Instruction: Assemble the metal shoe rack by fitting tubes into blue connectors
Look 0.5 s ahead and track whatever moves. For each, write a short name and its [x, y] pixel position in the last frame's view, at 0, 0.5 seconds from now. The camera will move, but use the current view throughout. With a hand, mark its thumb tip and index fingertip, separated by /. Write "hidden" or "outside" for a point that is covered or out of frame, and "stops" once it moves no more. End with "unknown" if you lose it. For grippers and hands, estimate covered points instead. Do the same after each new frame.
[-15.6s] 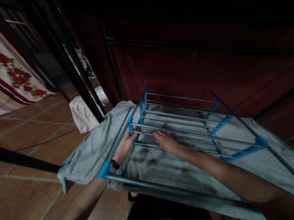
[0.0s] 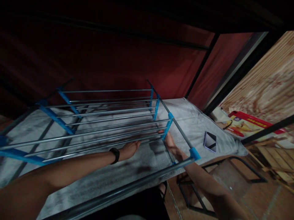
metal shoe rack with blue connectors: [113, 130] [105, 136]
left hand: [140, 147]/[141, 148] [119, 175]/[121, 171]

